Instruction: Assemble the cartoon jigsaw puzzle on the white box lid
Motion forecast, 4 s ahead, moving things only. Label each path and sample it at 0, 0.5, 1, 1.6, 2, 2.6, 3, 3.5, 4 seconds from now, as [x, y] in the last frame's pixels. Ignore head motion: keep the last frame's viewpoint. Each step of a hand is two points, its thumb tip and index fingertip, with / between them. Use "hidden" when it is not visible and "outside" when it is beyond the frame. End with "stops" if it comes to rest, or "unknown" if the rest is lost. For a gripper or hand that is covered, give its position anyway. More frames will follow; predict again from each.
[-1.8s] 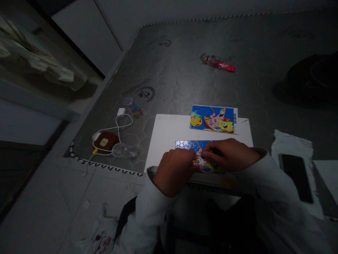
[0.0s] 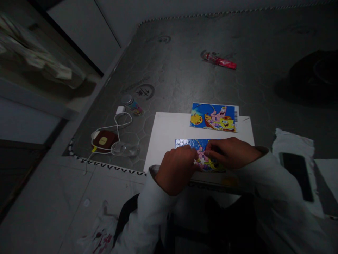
pink jigsaw piece: hidden hidden hidden [230, 154] [228, 156] [226, 157] [224, 158] [209, 152] [209, 149]
left hand: [198, 166]/[193, 160] [194, 157]/[191, 158] [193, 155]/[190, 153] [191, 152]/[187, 153] [189, 151]/[187, 153] [190, 151]/[187, 152] [191, 151]/[188, 152] [205, 156]/[210, 157] [193, 149]/[196, 151]
right hand: [207, 151]/[209, 153] [207, 151]/[208, 153] [220, 151]/[222, 152] [230, 158]/[233, 157] [233, 157]/[232, 158] unknown

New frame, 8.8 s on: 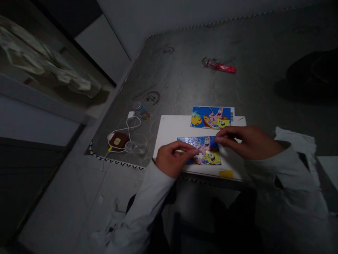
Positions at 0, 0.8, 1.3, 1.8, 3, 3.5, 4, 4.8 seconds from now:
left hand: [198, 151]/[193, 151] [197, 144]/[197, 145] [193, 157]/[193, 155] [193, 158]/[193, 155] [145, 177]/[157, 161] [149, 205]/[157, 206] [153, 201]/[161, 201] unknown
right hand: [215, 139]/[215, 141] [193, 142]/[198, 144] [203, 155]/[201, 155] [201, 153]/[201, 153] [235, 156]/[224, 147] [214, 173]/[212, 159] [214, 172]/[214, 158] [225, 185]/[226, 168]

